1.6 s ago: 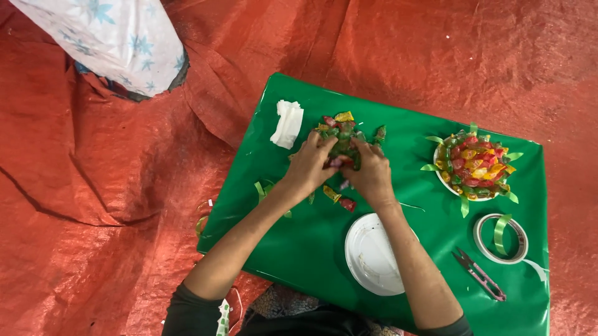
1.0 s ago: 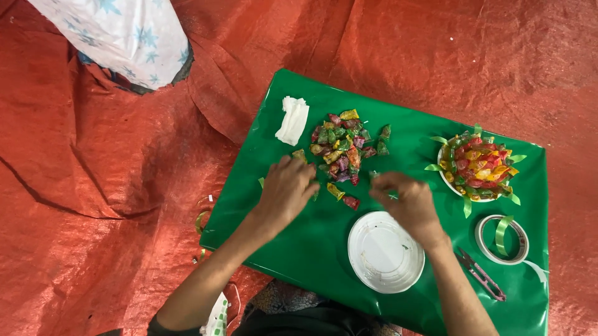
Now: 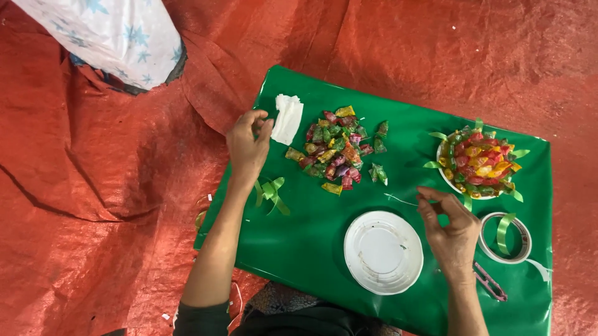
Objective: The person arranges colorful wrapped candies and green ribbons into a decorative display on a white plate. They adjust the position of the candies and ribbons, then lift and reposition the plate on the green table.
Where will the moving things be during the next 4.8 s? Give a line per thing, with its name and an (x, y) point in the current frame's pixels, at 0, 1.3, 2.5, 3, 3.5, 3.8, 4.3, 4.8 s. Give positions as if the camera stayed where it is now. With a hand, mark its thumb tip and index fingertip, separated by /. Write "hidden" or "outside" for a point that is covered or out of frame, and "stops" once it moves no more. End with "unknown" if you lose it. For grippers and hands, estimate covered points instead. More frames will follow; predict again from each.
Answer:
white tissue: (287, 119) (280, 127) (286, 126) (275, 130) stops
small handful of wrapped candies: hidden hidden hidden (333, 151) (309, 124) (304, 126) (336, 150) hidden
left hand: (270, 120)/(268, 115) (273, 126)/(267, 116) (304, 133)/(285, 111) (330, 154)/(340, 145) (317, 131)/(317, 119) (318, 131)/(319, 120) (339, 147)/(348, 140) (348, 160)/(358, 146)
right hand: (421, 200)/(420, 199) (430, 202)/(425, 196) (393, 216)/(395, 211) (401, 214)/(401, 210) (401, 214)/(400, 208) (395, 205)/(396, 187) (366, 180)/(369, 164) (373, 175)/(371, 163)

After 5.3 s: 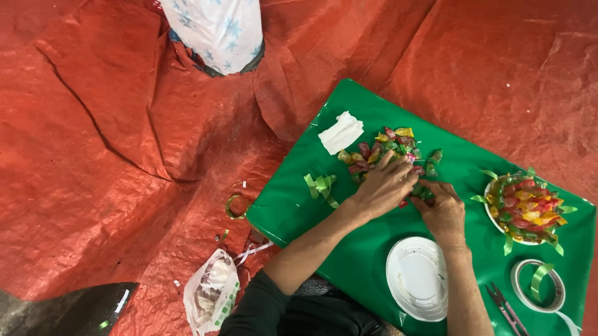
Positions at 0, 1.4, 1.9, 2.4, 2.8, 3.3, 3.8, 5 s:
pile of colorful wrapped candies: (389, 152) (395, 167) (393, 162) (393, 177) (396, 185) (397, 178) (390, 172) (400, 184)
left hand: (412, 188)/(415, 177) (383, 154)/(387, 146) (382, 147)/(385, 139) (375, 148)/(381, 141) (375, 148)/(381, 141) (374, 146)/(381, 140) (373, 147)/(380, 140) (379, 146)/(386, 140)
right hand: (414, 198)/(420, 182) (425, 181)/(432, 167) (376, 174)/(393, 135) (404, 176)/(412, 151) (433, 164)/(442, 143) (437, 157)/(441, 144) (379, 123)/(378, 105) (403, 222)/(421, 181)

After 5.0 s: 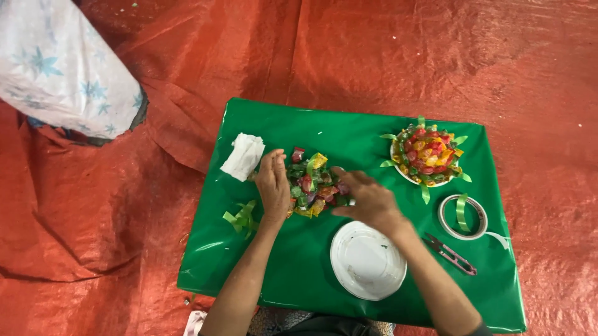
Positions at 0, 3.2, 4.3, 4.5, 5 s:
pile of colorful wrapped candies: (312, 185) (299, 186) stops
thin white strip: hidden hidden (343, 191) (335, 184) (328, 179)
left hand: (276, 158)/(282, 149) (276, 159)/(288, 152) (276, 156)/(284, 145) (305, 170)/(300, 148) (327, 191)/(324, 163)
right hand: (332, 216)/(332, 171) (371, 210)/(369, 190) (345, 197)/(348, 194) (344, 185)/(345, 185) (338, 179)/(338, 180)

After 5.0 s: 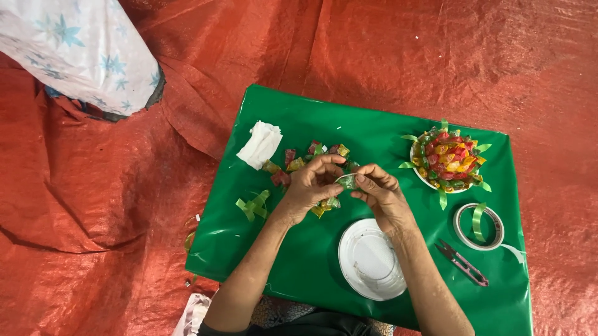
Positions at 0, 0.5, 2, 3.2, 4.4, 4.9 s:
thin white strip: (345, 175) (356, 170) hidden hidden hidden hidden
light green ribbon piece: hidden hidden (329, 166) (280, 212) stops
left hand: (344, 187)/(343, 159) (329, 180)/(326, 147) (330, 144)/(329, 149) (238, 212)/(241, 205) (315, 153)/(312, 155) (310, 149)/(312, 146)
right hand: (355, 176)/(355, 177) (372, 176)/(371, 177) (357, 221)/(356, 209) (397, 218)/(392, 211) (395, 207)/(392, 206) (395, 208)/(391, 207)

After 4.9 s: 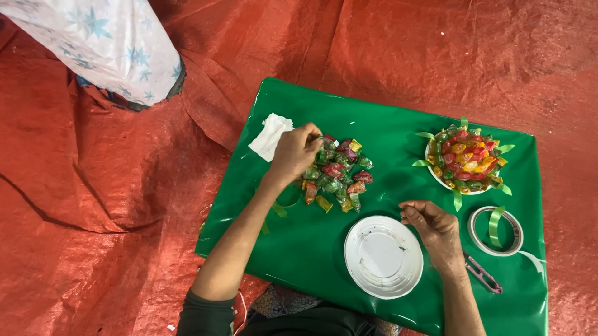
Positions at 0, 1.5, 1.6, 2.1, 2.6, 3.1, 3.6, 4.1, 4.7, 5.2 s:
left hand: (322, 144)/(323, 140) (333, 134)/(335, 132) (331, 133)/(333, 131) (330, 134)/(332, 133) (335, 141)/(335, 139) (335, 143)/(337, 143) (276, 150)/(273, 143) (215, 184)/(210, 184) (278, 163)/(284, 159) (270, 138)/(261, 135)

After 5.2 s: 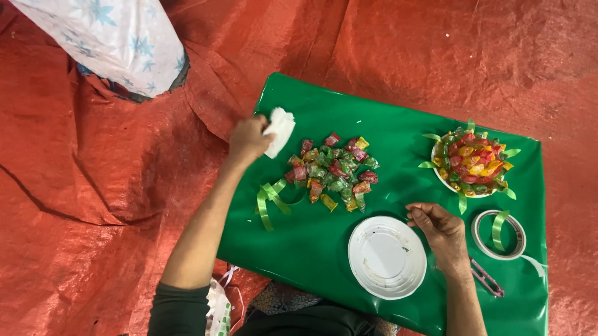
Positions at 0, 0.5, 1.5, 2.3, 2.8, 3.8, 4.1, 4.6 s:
pile of colorful wrapped candies: (334, 172) (334, 172) (334, 172) (347, 168) (340, 170) stops
green wrapped candy: hidden hidden hidden hidden (356, 182) (347, 170) stops
left hand: (275, 134)/(266, 131) (184, 236)/(182, 226) (135, 218)/(130, 215) (349, 174)/(346, 163) (322, 158)/(321, 147) (340, 170)/(338, 163) (338, 169)/(336, 163) (344, 168)/(344, 160)
right hand: (413, 208)/(408, 206) (414, 214)/(407, 211) (365, 209)/(370, 193) (372, 190)/(371, 155) (353, 192)/(359, 177) (346, 179)/(353, 166) (359, 174)/(362, 164) (343, 181)/(349, 161)

